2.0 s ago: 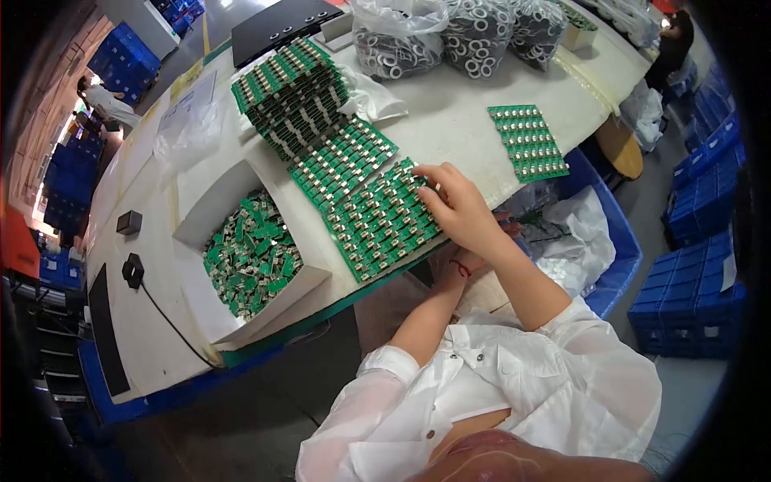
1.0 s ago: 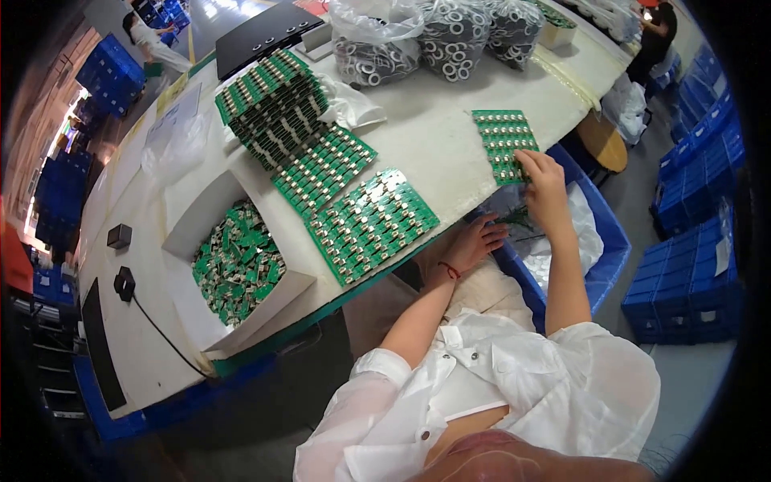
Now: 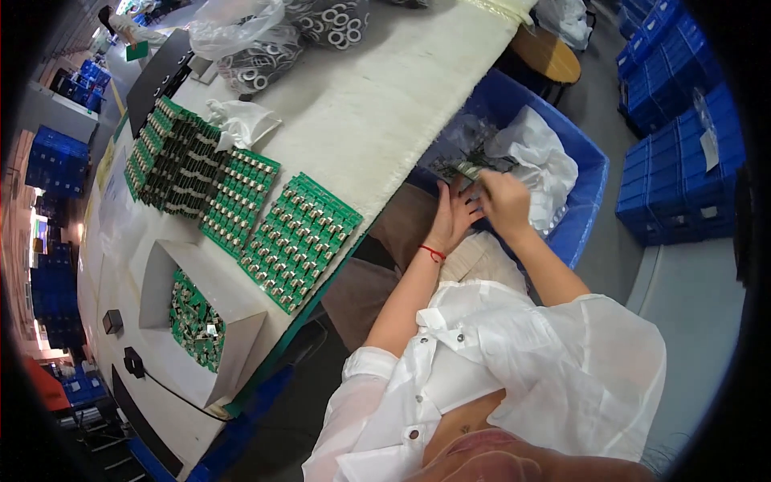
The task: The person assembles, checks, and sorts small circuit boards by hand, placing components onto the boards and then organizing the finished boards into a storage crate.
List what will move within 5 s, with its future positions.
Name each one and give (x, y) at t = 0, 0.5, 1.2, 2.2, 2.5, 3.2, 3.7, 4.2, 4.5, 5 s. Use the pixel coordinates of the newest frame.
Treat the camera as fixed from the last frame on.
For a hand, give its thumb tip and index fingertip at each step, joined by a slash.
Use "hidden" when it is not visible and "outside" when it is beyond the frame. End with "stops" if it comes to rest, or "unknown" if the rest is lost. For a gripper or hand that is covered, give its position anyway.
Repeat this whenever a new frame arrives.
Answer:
small green circuit board panel: (465, 170) (463, 178) (481, 188) (465, 181) (465, 183) (472, 189) (461, 190) (468, 188) (467, 179) (484, 190)
green circuit board panel: (240, 201) (240, 201) (240, 201) (240, 201) (240, 201) (240, 201) (232, 204) (279, 149) (474, 83) (487, 155)
left hand: (446, 180)/(474, 175) (448, 184)/(460, 181) (450, 187)/(463, 184) (455, 199)/(465, 187) (457, 198)/(464, 187) (465, 198)/(472, 198) (457, 205)/(459, 191) (465, 194)/(470, 187) (457, 192)/(458, 187) (471, 195)/(476, 188)
right hand: (483, 189)/(482, 173) (487, 186)/(483, 175) (504, 157)/(501, 151) (498, 182)/(489, 177) (499, 182)/(491, 179) (397, 109)/(382, 98) (286, 162)/(254, 173) (360, 122)/(343, 112) (534, 73)/(512, 59) (512, 166)/(496, 150)

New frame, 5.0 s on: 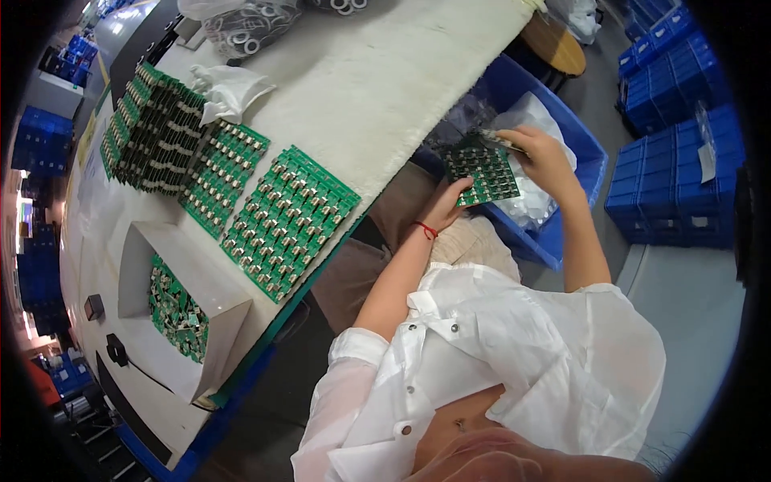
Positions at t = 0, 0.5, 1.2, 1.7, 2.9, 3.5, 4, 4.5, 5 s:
small green circuit board panel: (483, 174) (465, 162) (460, 160) (472, 172) (479, 180) (464, 171) (465, 172) (477, 174) (474, 173)
green circuit board panel: (496, 140) (481, 175) (473, 184) (495, 151) (527, 136) (501, 171) (499, 169) (521, 145) (513, 156)
left hand: (470, 178)/(475, 171) (458, 172)/(440, 151) (452, 169)/(445, 150) (465, 177)/(449, 148) (470, 185)/(458, 155) (463, 181)/(458, 161) stops
right hand: (518, 153)/(504, 135) (491, 192)/(474, 179) (478, 201)/(470, 179) (496, 150)/(500, 150) (535, 133)/(535, 133) (518, 193)/(505, 176) (511, 187)/(505, 170) (531, 148)/(535, 151) (514, 167)/(520, 157)

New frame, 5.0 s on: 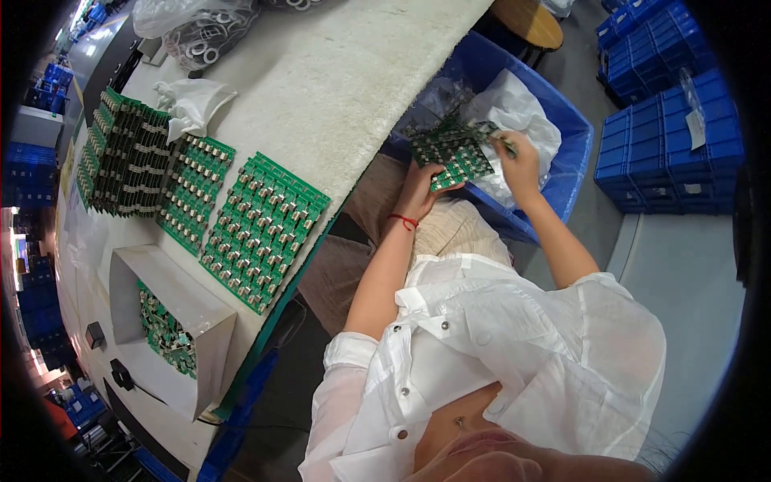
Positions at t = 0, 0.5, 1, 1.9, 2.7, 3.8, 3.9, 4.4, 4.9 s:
small green circuit board panel: (453, 158) (434, 148) (441, 146) (437, 151) (454, 156) (435, 148) (435, 142) (436, 141) (447, 152)
green circuit board panel: (492, 136) (464, 163) (457, 173) (474, 159) (510, 127) (475, 153) (465, 166) (458, 170) (494, 133)
right hand: (493, 147)/(499, 137) (477, 177)/(475, 160) (465, 184)/(461, 168) (495, 179)/(479, 163) (517, 125)/(520, 131) (493, 172)/(492, 156) (484, 184)/(477, 169) (470, 194)/(460, 178) (504, 126)/(506, 129)

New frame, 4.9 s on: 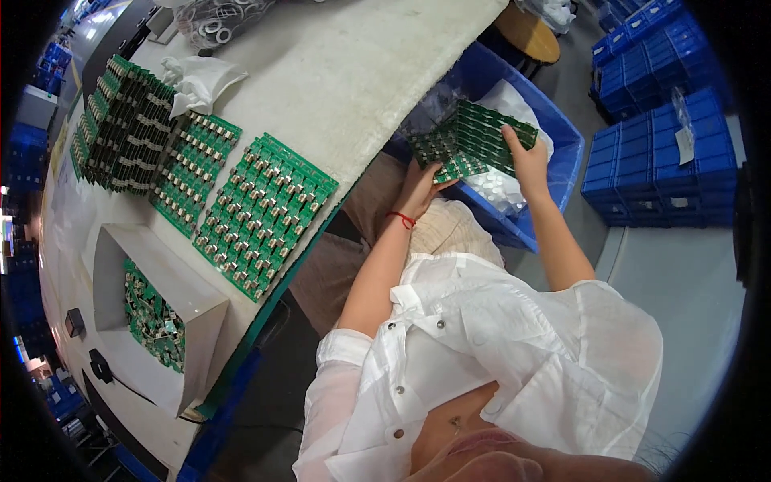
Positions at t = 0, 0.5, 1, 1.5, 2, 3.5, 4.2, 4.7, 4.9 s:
small green circuit board panel: (443, 154) (431, 149) (447, 153) (446, 152) (433, 143) (438, 148) (433, 146) stops
green circuit board panel: (492, 137) (469, 163) (507, 130) (484, 145) (452, 174) (482, 145) (477, 157) (480, 153) (477, 159)
right hand: (502, 131)/(502, 134) (487, 184)/(476, 170) (513, 130)/(517, 135) (492, 162)/(495, 151) (465, 197)/(458, 182) (486, 148)/(493, 151) (493, 170)/(495, 158) (497, 173)/(492, 159) (494, 179)/(489, 167)

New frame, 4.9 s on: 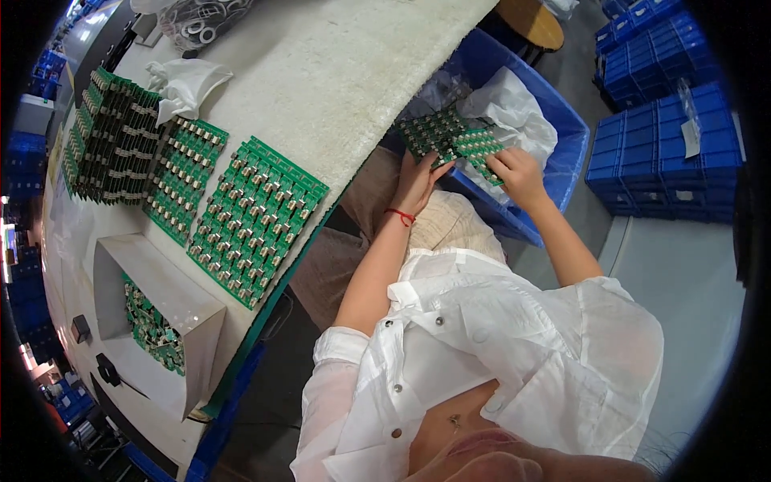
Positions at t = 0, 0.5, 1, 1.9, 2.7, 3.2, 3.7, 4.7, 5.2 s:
green circuit board panel: (478, 151) (477, 152) (487, 126) (476, 137) (467, 143) (441, 167) (500, 122) (478, 149) (483, 148)
right hand: (496, 172)/(490, 159) (493, 171)/(487, 159) (501, 134)/(505, 133) (482, 144)/(485, 144) (467, 161)/(471, 151) (457, 193)/(448, 177) (512, 124)/(509, 126) (495, 163)/(494, 148) (496, 159)/(495, 149)

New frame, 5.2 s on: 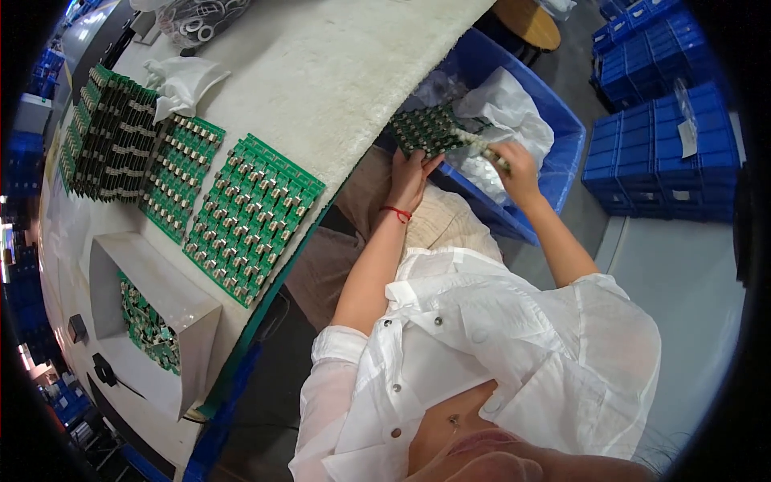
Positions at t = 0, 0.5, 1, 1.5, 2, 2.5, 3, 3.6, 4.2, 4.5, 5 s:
green circuit board panel: (479, 147) (466, 158) (457, 167) (456, 170) (457, 166) (456, 168) (479, 141) (464, 161) (502, 127) (470, 161) (517, 124)
left hand: (424, 148)/(423, 134) (431, 150)/(424, 131) (427, 155)/(421, 132) (403, 139)/(419, 132) (403, 145)/(417, 135) (434, 151)/(437, 145) (427, 150)/(432, 145) (419, 147)/(421, 149) (418, 147)/(423, 143) stops
right hand: (493, 158)/(492, 148) (486, 172)/(482, 159) (472, 189)/(464, 173) (479, 194)/(468, 178) (475, 192)/(467, 176) (468, 189)/(466, 175) (491, 138)/(492, 141) (478, 179)/(473, 165) (510, 127)/(513, 128) (490, 178)/(482, 164) (531, 118)/(531, 120)

